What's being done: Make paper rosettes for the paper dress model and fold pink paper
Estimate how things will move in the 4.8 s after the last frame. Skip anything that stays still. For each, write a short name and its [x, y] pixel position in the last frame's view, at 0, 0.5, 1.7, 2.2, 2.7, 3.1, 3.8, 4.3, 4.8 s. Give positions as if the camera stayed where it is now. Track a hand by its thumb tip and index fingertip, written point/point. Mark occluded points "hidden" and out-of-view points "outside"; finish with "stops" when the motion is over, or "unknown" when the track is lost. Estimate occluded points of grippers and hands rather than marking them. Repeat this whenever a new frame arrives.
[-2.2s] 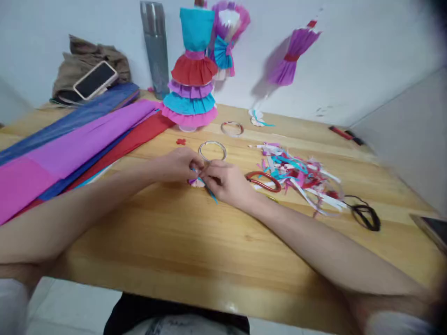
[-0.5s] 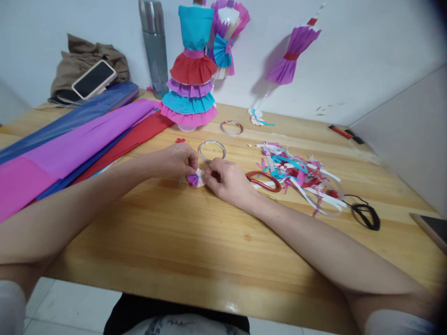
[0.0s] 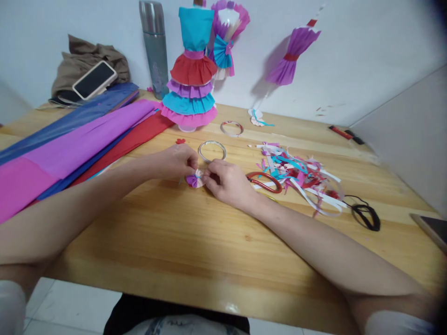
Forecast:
purple and cream paper rosette with blue tail: [196, 179] [196, 177] [198, 177] [199, 183] [200, 171] stops
left hand: [192, 173]/[191, 177] [195, 176]/[191, 177] [212, 147]/[210, 161] [203, 128]/[210, 158] [210, 153]/[202, 160] [209, 166]/[209, 150] [208, 162]/[208, 150] stops
right hand: [204, 176]/[206, 181] [203, 176]/[207, 181] [205, 173]/[204, 179] [201, 176]/[204, 177] [209, 169]/[210, 172] [210, 167]/[210, 170] [210, 167]/[206, 169] [211, 167]/[206, 168] [208, 167]/[207, 174]

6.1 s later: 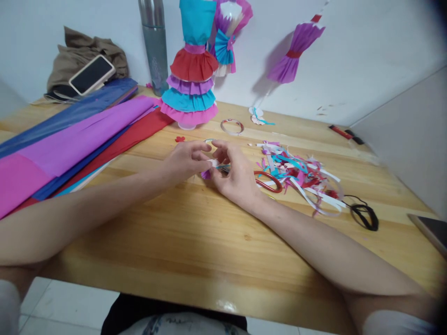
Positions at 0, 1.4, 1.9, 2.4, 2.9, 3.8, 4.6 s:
purple and cream paper rosette with blue tail: [210, 169] [202, 176] stops
left hand: [210, 164]/[214, 153] [209, 155]/[213, 154] [216, 156]/[222, 152] [220, 164]/[229, 159] [219, 160]/[227, 158] [220, 160]/[225, 157] [211, 158]/[221, 153]
right hand: [213, 168]/[209, 146] [217, 155]/[214, 155] [218, 153]/[221, 161] [223, 156]/[226, 163] [224, 159]/[229, 163] [224, 158]/[229, 163] [221, 153]/[220, 160]

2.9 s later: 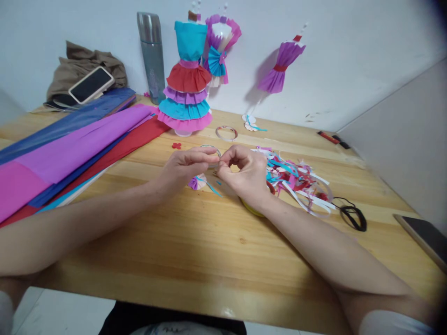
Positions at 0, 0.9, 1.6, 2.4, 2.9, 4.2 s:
purple and cream paper rosette with blue tail: [198, 181] [198, 181] [198, 181] [198, 181] [198, 181] [203, 162]
left hand: [213, 166]/[221, 164] [214, 165]/[219, 163] [206, 164]/[215, 159] [212, 163]/[216, 162] [189, 167]/[181, 168] [209, 167]/[204, 163]
right hand: [219, 164]/[223, 169] [218, 163]/[223, 169] [216, 159]/[215, 165] [221, 167]/[225, 173] [205, 169]/[207, 170] [215, 163]/[208, 168]

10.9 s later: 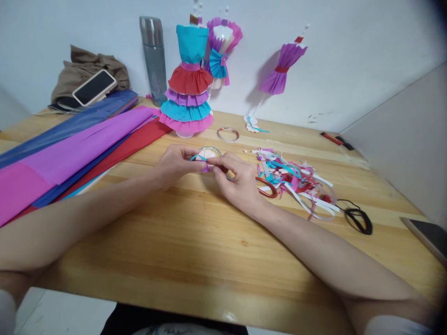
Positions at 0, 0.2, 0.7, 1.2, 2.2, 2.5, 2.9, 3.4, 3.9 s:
purple and cream paper rosette with blue tail: [207, 161] [207, 161] [205, 160] [206, 165] [197, 178] stops
left hand: [211, 167]/[211, 162] [212, 168]/[211, 162] [209, 166]/[208, 162] [210, 170]/[211, 166] [171, 123]/[190, 140] [176, 127]/[190, 146] [193, 147]/[192, 159] [196, 158]/[198, 157] [196, 159]/[199, 159]
right hand: [215, 167]/[204, 165] [214, 167]/[203, 165] [216, 163]/[209, 159] [210, 162]/[208, 157] [214, 176]/[201, 179] [219, 175]/[203, 173] [215, 167]/[205, 164] [200, 176]/[189, 179] [198, 176]/[188, 179]

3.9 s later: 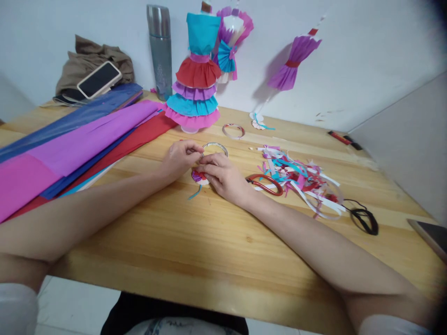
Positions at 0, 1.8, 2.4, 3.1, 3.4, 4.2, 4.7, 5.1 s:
small red paper flower with pearl center: hidden hidden hidden hidden hidden hidden [176, 174] [167, 173]
left hand: [201, 155]/[204, 154] [197, 167]/[193, 167] [197, 168]/[190, 170] [197, 164]/[191, 167] [197, 173]/[190, 172] [188, 175]/[185, 174] [177, 173]/[172, 175] [166, 170]/[163, 172]
right hand: [203, 171]/[193, 174] [210, 170]/[203, 176] [213, 170]/[203, 174] [213, 170]/[202, 174] [212, 170]/[199, 172] [209, 172]/[198, 175] stops

